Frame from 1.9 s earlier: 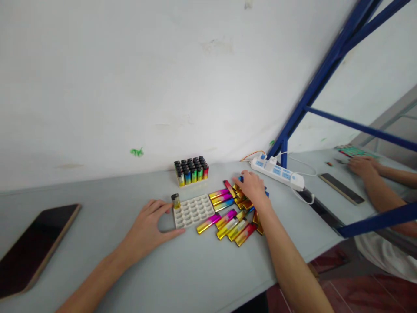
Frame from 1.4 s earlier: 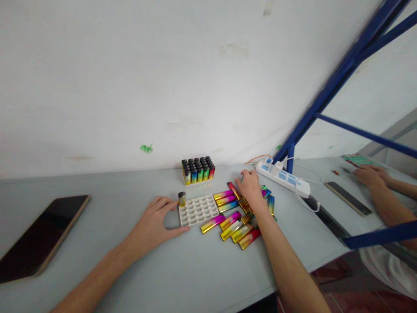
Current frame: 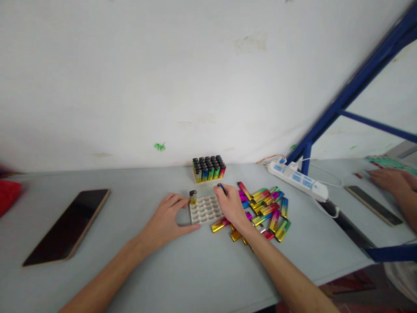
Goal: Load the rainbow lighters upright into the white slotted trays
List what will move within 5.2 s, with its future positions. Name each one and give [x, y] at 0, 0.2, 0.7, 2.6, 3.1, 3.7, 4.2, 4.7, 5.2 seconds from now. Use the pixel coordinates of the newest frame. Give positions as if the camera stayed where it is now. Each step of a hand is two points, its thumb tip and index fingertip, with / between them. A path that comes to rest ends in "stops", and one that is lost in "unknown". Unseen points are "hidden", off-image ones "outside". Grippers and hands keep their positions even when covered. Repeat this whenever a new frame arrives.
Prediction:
blue-gold lighter: [222, 190] [220, 190] [219, 190] [193, 200] stops
red-gold lighter: [244, 190] [244, 190] [244, 190] [230, 182] [225, 192] [201, 206] [194, 210] [193, 206] [193, 206]
pink-gold lighter: [239, 193] [239, 193] [239, 193] [239, 193] [239, 193] [239, 193] [239, 193] [233, 194] [230, 178]
right hand: [215, 185]/[221, 198] [209, 183]/[216, 197] [210, 186]/[213, 196] [225, 177]/[224, 185] [215, 186]/[221, 199] [197, 208]/[199, 210] [190, 213]/[198, 212] [235, 194]/[232, 191] [230, 179]/[231, 179]

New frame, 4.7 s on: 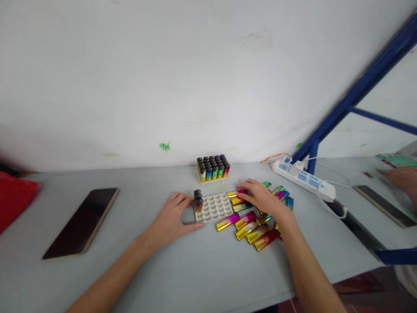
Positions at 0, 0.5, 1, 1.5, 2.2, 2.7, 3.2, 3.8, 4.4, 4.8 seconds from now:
pink-gold lighter: [237, 193] [235, 178] [227, 185] [228, 194] [206, 209] [197, 213] stops
magenta-gold lighter: [238, 201] [238, 201] hidden hidden hidden hidden [241, 196] [240, 187] [240, 184] [227, 196]
right hand: [239, 193]/[236, 190] [234, 178]/[235, 178] [221, 181]/[222, 191] [220, 190]/[226, 201] [205, 207]/[212, 213] [206, 207]/[215, 211] [240, 198]/[239, 197] [236, 176]/[236, 187] [232, 176]/[239, 193] unknown

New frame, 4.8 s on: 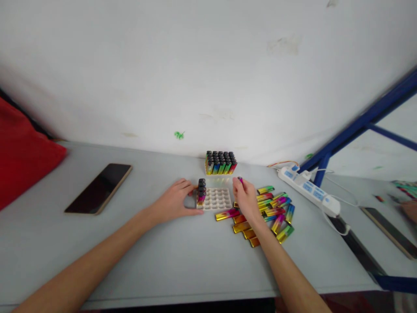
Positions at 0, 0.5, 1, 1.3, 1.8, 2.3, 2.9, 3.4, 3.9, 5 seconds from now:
magenta-gold lighter: [231, 189] [213, 201] [203, 201] [196, 200] stops
purple-gold lighter: [227, 214] [227, 214] [227, 214] [227, 214] [226, 216] [227, 200] [224, 216] stops
blue-gold lighter: hidden hidden hidden hidden hidden hidden [246, 205] [241, 186] [229, 173] [213, 177]
left hand: [205, 214]/[195, 199] [205, 214]/[196, 198] [205, 212]/[198, 197] [205, 210]/[196, 196] [203, 207]/[195, 195] [203, 206]/[192, 196] [199, 200]/[189, 192] [199, 204]/[196, 189] [196, 205]/[195, 192] [199, 211]/[195, 193]

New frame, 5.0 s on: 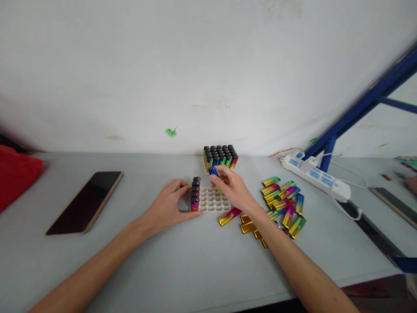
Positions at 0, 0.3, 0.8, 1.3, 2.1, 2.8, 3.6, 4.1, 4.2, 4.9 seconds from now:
blue-gold lighter: [214, 175] [206, 182] stops
green-gold lighter: [271, 182] [271, 182] [271, 182] [270, 180] [235, 174] [227, 182] [210, 188] stops
right hand: [210, 176]/[210, 174] [205, 181]/[206, 177] [233, 174]/[232, 168] [270, 181]/[267, 181] [236, 158]/[232, 167] [225, 169]/[223, 190] [207, 186]/[209, 188] [204, 187]/[209, 186] [202, 188]/[208, 186] [293, 195]/[284, 189]

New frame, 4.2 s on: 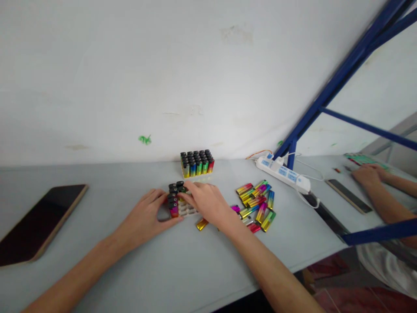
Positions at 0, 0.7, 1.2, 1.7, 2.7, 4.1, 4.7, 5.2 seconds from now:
pink-gold lighter: [263, 189] [262, 190] [255, 178] [225, 166] [195, 188] [182, 197] stops
green-gold lighter: hidden hidden [257, 188] [257, 188] [257, 188] [257, 188] [257, 188] [252, 168]
right hand: [179, 195]/[185, 193] [266, 194]/[258, 189] [255, 179]/[254, 178] [226, 158]/[225, 162] [192, 187]/[196, 196] [264, 194]/[261, 188] [265, 181]/[262, 177] [248, 171]/[248, 167]

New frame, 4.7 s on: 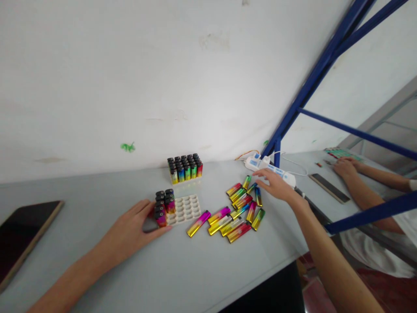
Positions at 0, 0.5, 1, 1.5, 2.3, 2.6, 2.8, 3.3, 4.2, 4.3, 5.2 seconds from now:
green-gold lighter: [246, 183] [239, 169] [181, 185] [183, 188] [172, 212] stops
pink-gold lighter: [219, 216] [219, 216] [219, 216] [219, 216] [219, 216] [219, 216] [219, 216] [214, 207] [200, 192] [200, 191] [187, 202]
right hand: [254, 180]/[251, 176] [238, 172]/[238, 167] [181, 181]/[195, 197] [184, 185]/[184, 197] [171, 218]/[178, 214] [191, 210]/[196, 213] [228, 205]/[228, 206] [216, 211]/[216, 208] [190, 189]/[201, 200] [191, 189]/[201, 199] [182, 199]/[192, 208]

